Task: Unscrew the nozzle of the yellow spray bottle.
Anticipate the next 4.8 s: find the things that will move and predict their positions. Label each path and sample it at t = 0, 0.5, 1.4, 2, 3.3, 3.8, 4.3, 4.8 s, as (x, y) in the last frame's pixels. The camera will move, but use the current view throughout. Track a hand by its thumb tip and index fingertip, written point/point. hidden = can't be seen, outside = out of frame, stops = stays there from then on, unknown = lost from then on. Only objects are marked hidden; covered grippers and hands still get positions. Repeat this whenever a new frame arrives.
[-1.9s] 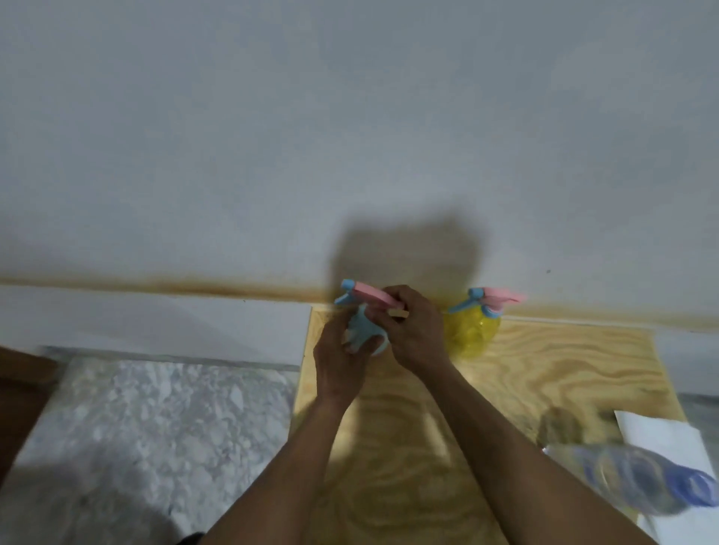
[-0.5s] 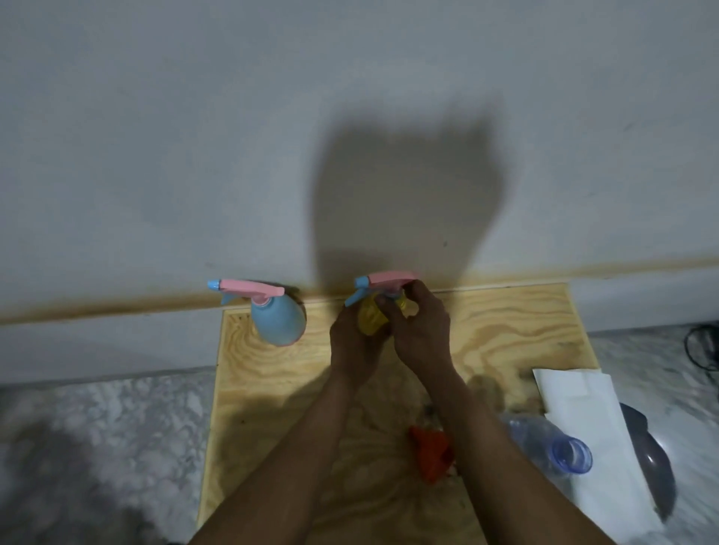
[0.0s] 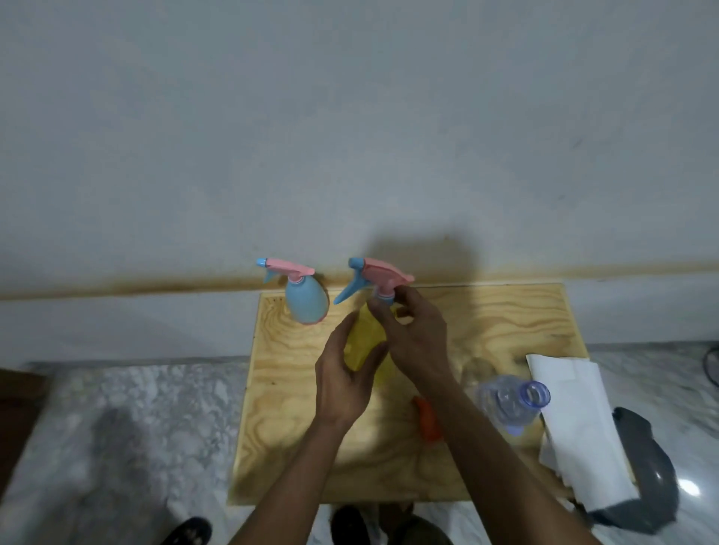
yellow spray bottle: (368, 339) outside outside outside outside outside outside (288, 475)
pink and blue spray nozzle with tube: (381, 276) (305, 396) (333, 436) (318, 428) (314, 425) (309, 415) (366, 355) (411, 358)
left hand: (383, 345)/(360, 312) (334, 484)/(304, 430) outside/(309, 478) outside/(296, 484) outside/(274, 477) outside/(283, 461) outside/(279, 464) (311, 458)/(271, 415)
right hand: (375, 298)/(380, 288) (336, 398)/(332, 386) (345, 438)/(341, 427) (330, 437)/(340, 413) (294, 432)/(323, 408) (303, 425)/(319, 404) (360, 373)/(365, 370) (407, 371)/(410, 375)

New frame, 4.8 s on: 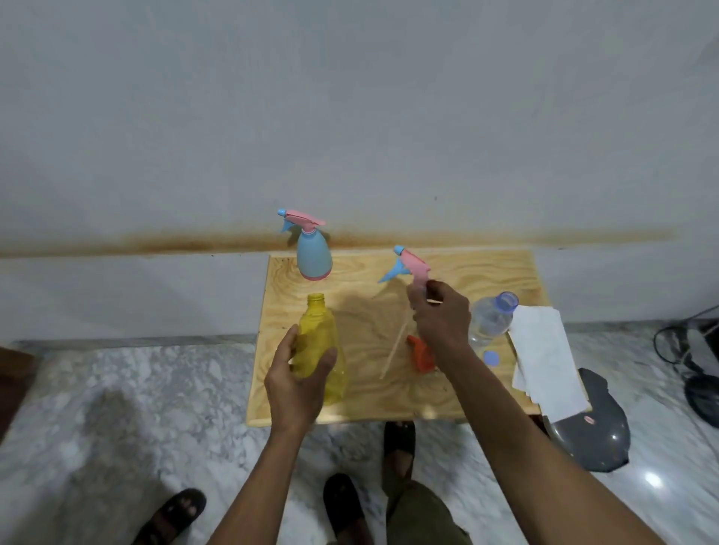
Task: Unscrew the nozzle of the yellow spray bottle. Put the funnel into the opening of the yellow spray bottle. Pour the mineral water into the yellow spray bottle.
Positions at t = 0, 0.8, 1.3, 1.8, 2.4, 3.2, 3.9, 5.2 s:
yellow spray bottle: (319, 349) (337, 341) (336, 351) (338, 351) (337, 355) (339, 361) (341, 360) (336, 367)
pink and blue spray nozzle with tube: (413, 266) (377, 330) stops
red funnel: (421, 354) (421, 354) (429, 339) (426, 329) (345, 316) (334, 330) (328, 333) (336, 331)
clear plastic water bottle: (491, 318) (491, 318) (491, 318) (491, 318) (491, 318) (491, 318) (484, 320) (406, 331)
left hand: (333, 349)/(296, 325) (351, 355)/(324, 323) (354, 364)/(327, 331) (355, 368)/(331, 335) (351, 367)/(329, 336) (352, 369)/(326, 345) (351, 369)/(325, 355) (358, 352)/(309, 312)
right hand: (410, 279)/(410, 289) (389, 335)/(388, 336) (419, 333)/(432, 335) (431, 338)/(430, 340) (359, 340)/(357, 331) (366, 349)/(354, 335) (461, 322)/(500, 302) (395, 357)/(386, 305)

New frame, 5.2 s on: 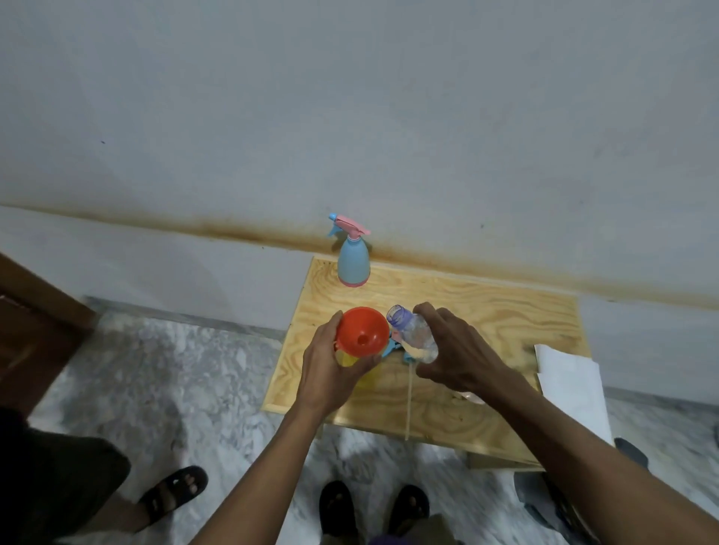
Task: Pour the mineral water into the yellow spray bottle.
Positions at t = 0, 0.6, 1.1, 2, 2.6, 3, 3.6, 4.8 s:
red funnel: (363, 331) (362, 332) (363, 332) (363, 332) (361, 332) (362, 332) (363, 332) (457, 375)
clear plastic water bottle: (430, 346) (440, 352) (448, 352) (451, 351) (450, 353) (428, 358) (492, 349) (513, 349)
left hand: (381, 355)/(341, 309) (376, 360)/(344, 308) (377, 360)/(346, 308) (375, 360)/(346, 308) (375, 360)/(346, 308) (375, 360)/(346, 308) (376, 360)/(344, 307) (446, 397)/(461, 351)
right hand: (415, 368)/(415, 317) (426, 369)/(415, 312) (427, 372)/(410, 312) (432, 369)/(410, 309) (429, 369)/(408, 308) (414, 377)/(405, 320) (478, 345)/(511, 330) (491, 351)/(526, 331)

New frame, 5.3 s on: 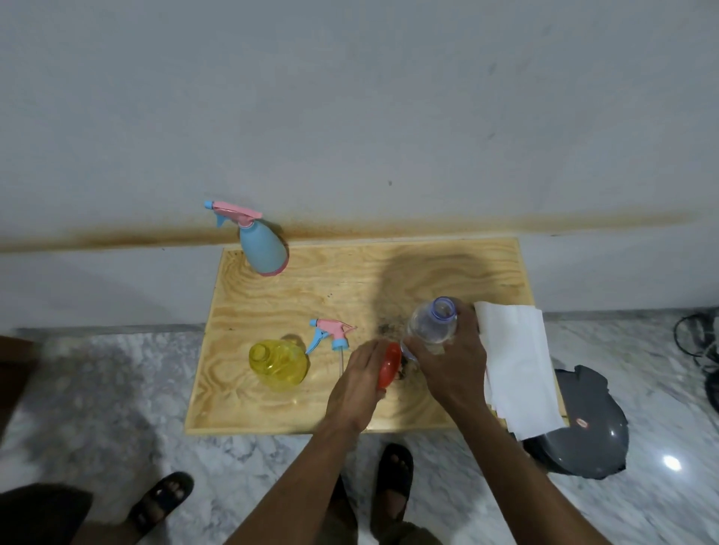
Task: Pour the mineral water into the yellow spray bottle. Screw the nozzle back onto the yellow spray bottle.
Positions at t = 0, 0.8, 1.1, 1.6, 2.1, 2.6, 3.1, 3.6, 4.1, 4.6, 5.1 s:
yellow spray bottle: (280, 363) (277, 362) (279, 366) (266, 355) (304, 392) (317, 417) (280, 381) (248, 379) (242, 366) (258, 347) (249, 351)
pink and blue spray nozzle with tube: (331, 330) (334, 330) (334, 327) (346, 240) (444, 76) (312, 222) (273, 245) (289, 237) (297, 237) (303, 218) (270, 214)
red funnel: (388, 364) (368, 381) stops
left hand: (381, 396)/(388, 341) (296, 372)/(257, 335) (290, 373)/(261, 340) (274, 364)/(241, 336) (313, 409)/(267, 358) (319, 452)/(268, 387) (270, 406)/(229, 341) (236, 396)/(195, 342) (225, 368)/(185, 325) (230, 342)/(212, 292) (212, 334)/(198, 291)
right hand: (406, 337)/(442, 303) (336, 341)/(336, 333) (331, 334)/(342, 325) (322, 261)/(363, 248) (414, 159)/(423, 158) (293, 318)/(312, 290) (233, 317)/(238, 287) (209, 309)/(232, 284) (201, 291)/(208, 282) (216, 270)/(220, 261) (205, 261)/(204, 246)

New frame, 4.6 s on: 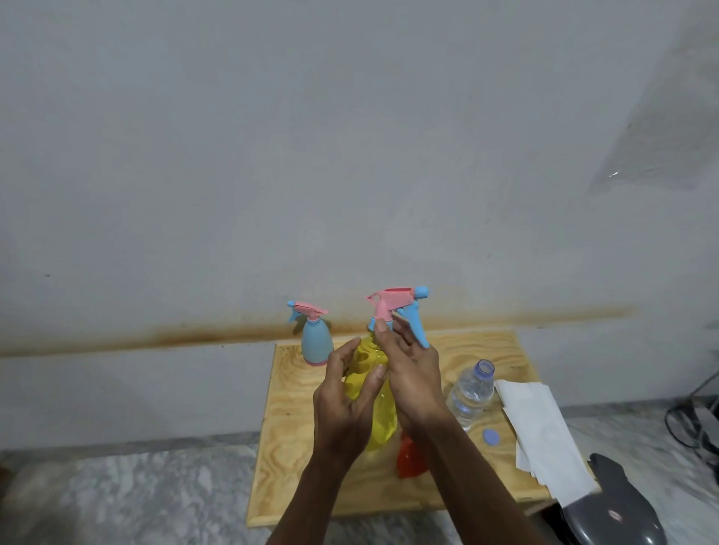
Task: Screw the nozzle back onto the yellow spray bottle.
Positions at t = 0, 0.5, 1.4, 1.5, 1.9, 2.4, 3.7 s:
yellow spray bottle: (373, 390) (371, 390) (385, 421) (393, 429) (396, 441) (405, 532) outside
pink and blue spray nozzle with tube: (394, 302) (374, 301) (397, 319) (407, 327) (410, 348) (403, 425) (394, 433)
left hand: (379, 370)/(361, 342) (374, 363)/(358, 339) (385, 392)/(376, 362) (390, 400)/(383, 370) (396, 434)/(386, 402) (391, 498)/(391, 491) (387, 505)/(387, 499)
right hand: (378, 323)/(372, 320) (374, 317)/(365, 311) (374, 328)/(376, 326) (384, 322)/(382, 314) (392, 341)/(387, 354) (392, 408)/(386, 441) (381, 419)/(378, 457)

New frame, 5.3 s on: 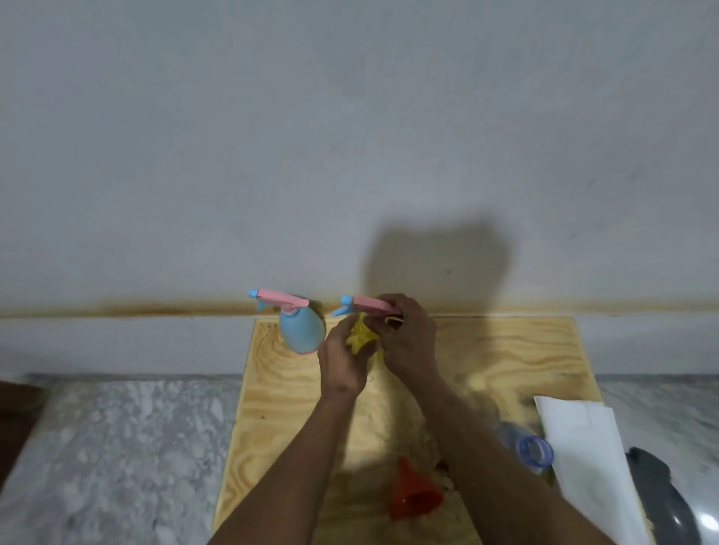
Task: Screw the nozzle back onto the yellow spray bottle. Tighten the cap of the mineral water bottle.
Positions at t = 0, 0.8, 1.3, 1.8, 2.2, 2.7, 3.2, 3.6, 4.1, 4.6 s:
yellow spray bottle: (363, 334) (372, 328) (378, 330) stops
clear plastic water bottle: (519, 446) (519, 446) (519, 446) (519, 446) (504, 457) (503, 455) (498, 450) (497, 450) (499, 451) (501, 454)
small blue bottle cap: (520, 479) (520, 479) (520, 479) (520, 479) (517, 476) (588, 440) (534, 445) (529, 444) (529, 441) (523, 440)
left hand: (374, 339)/(356, 316) (379, 340)/(358, 315) (408, 458)/(392, 429) (537, 518)/(485, 441) (547, 476)/(518, 432) (548, 478)/(516, 434) (541, 479)/(500, 428) (536, 479)/(501, 429) (549, 483)/(499, 427) (559, 493)/(500, 429)
right hand: (369, 324)/(374, 301) (382, 326)/(393, 289) (448, 434)/(449, 406) (584, 504)/(581, 485) (518, 491)/(518, 485) (591, 455)/(600, 432) (549, 472)/(529, 432) (540, 469)/(524, 431) (539, 462)/(523, 434) (548, 460)/(516, 434)

